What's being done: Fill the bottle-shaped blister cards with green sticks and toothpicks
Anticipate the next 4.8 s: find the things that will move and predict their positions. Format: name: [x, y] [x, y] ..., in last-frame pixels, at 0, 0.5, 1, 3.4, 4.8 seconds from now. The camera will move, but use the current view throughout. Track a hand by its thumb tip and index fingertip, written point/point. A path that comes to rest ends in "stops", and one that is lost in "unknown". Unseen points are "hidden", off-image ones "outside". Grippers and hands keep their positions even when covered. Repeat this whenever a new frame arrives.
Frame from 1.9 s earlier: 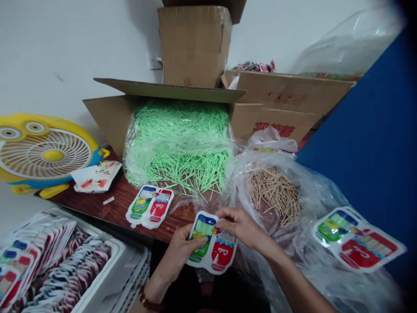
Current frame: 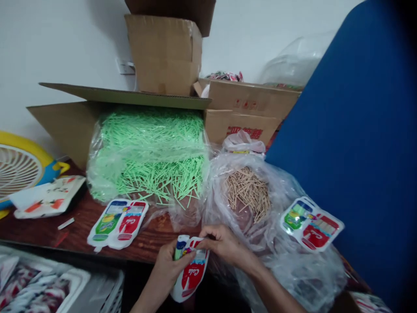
bottle-shaped Sprite and Cola pouch: [190, 267] [209, 264] [214, 263] [195, 268] [196, 269]
left hand: [198, 252]/[194, 254] [212, 252]/[208, 260] [222, 252]/[215, 256] [197, 252]/[197, 257] [197, 251]/[198, 256]
right hand: [199, 244]/[200, 248] [214, 242]/[222, 250] [218, 241]/[227, 251] [255, 201]/[250, 206] [249, 208]/[245, 208]

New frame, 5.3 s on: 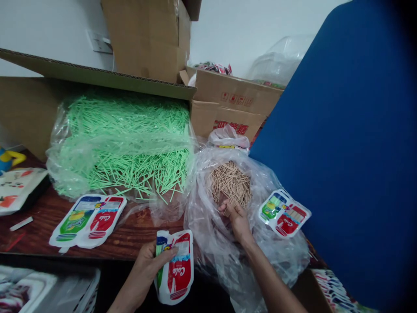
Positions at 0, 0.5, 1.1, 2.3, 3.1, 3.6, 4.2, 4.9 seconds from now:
bottle-shaped Sprite and Cola pouch: [175, 266] [185, 269] [188, 274] [183, 249] [177, 249] [178, 245] stops
bunch of tan toothpicks: [225, 207] [229, 211] [200, 227] [187, 236] [181, 237] [183, 234] [183, 236] [186, 235]
left hand: [178, 248]/[178, 255] [189, 254]/[186, 260] [189, 259]/[190, 259] [178, 244]/[176, 235] [179, 243]/[180, 238] [180, 240]/[180, 239] [179, 241]/[178, 239] [179, 236]/[169, 253]
right hand: [229, 202]/[226, 203] [231, 204]/[230, 202] [200, 221]/[197, 221] [180, 247]/[179, 233] [180, 249]/[179, 239] [184, 243]/[186, 244] [188, 243]/[188, 243] [194, 240]/[190, 246]

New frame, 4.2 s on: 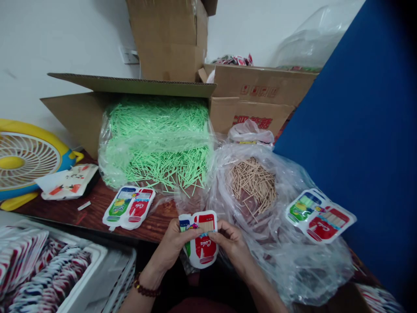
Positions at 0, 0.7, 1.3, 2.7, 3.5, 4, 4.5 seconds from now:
bottle-shaped Sprite and Cola pouch: [199, 238] [198, 235] [203, 234] [311, 213] stops
left hand: [202, 231]/[201, 229] [202, 226]/[194, 241] [203, 220]/[204, 224] [184, 221]/[185, 216] [119, 202]/[115, 197] [122, 199]/[118, 195] [111, 198]/[110, 198]
right hand: [211, 234]/[210, 234] [217, 231]/[213, 236] [222, 216]/[221, 221] unknown

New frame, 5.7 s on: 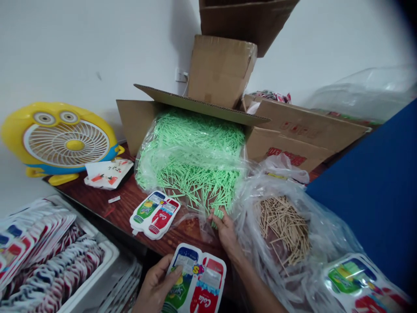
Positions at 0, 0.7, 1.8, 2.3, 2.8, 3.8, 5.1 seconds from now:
bottle-shaped Sprite and Cola pouch: [194, 283] [201, 291] [220, 292] [217, 290] [221, 269] [213, 251] [230, 253]
bunch of green sticks: hidden [222, 216] [235, 239] [231, 241] [221, 234] [202, 236] [223, 240]
left hand: [185, 263]/[187, 264] [193, 272]/[193, 279] [214, 255]/[210, 274] [212, 254]/[211, 266] [210, 239]/[213, 246] [198, 226]/[201, 232] [229, 247]/[228, 244]

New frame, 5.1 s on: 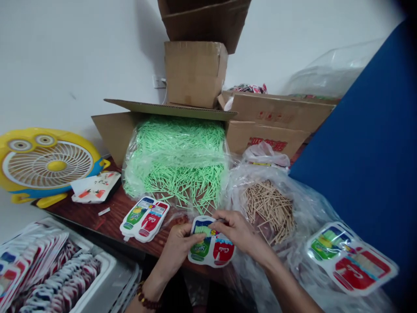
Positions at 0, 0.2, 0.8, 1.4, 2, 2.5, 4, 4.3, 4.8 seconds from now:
bottle-shaped Sprite and Cola pouch: [212, 242] [213, 248] [211, 251] [216, 253] [218, 268] [230, 277] [220, 274] stops
bunch of green sticks: [203, 230] [204, 233] [202, 235] [205, 243] hidden hidden hidden hidden hidden
left hand: [208, 235]/[208, 234] [209, 240]/[210, 233] [206, 243]/[207, 235] [216, 250]/[215, 245] [223, 257]/[221, 257] [234, 265]/[230, 264] [226, 261]/[219, 271] stops
right hand: [211, 225]/[211, 230] [214, 226]/[214, 232] [207, 226]/[209, 234] [218, 237]/[220, 243] [226, 249]/[228, 255] [237, 252]/[239, 259] [282, 209]/[279, 212] [284, 211]/[274, 208] [279, 218]/[273, 222]

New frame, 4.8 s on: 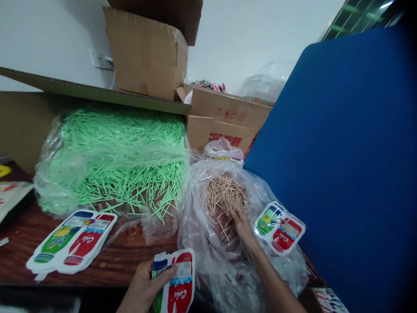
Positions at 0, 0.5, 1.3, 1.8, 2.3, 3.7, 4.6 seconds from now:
bottle-shaped Sprite and Cola pouch: [173, 281] [172, 280] hidden hidden hidden [177, 270] [169, 258]
bunch of tan toothpicks: hidden hidden hidden [220, 219] [223, 219] [190, 238] [181, 242]
right hand: [232, 209]/[228, 213] [236, 228]/[225, 226] unknown

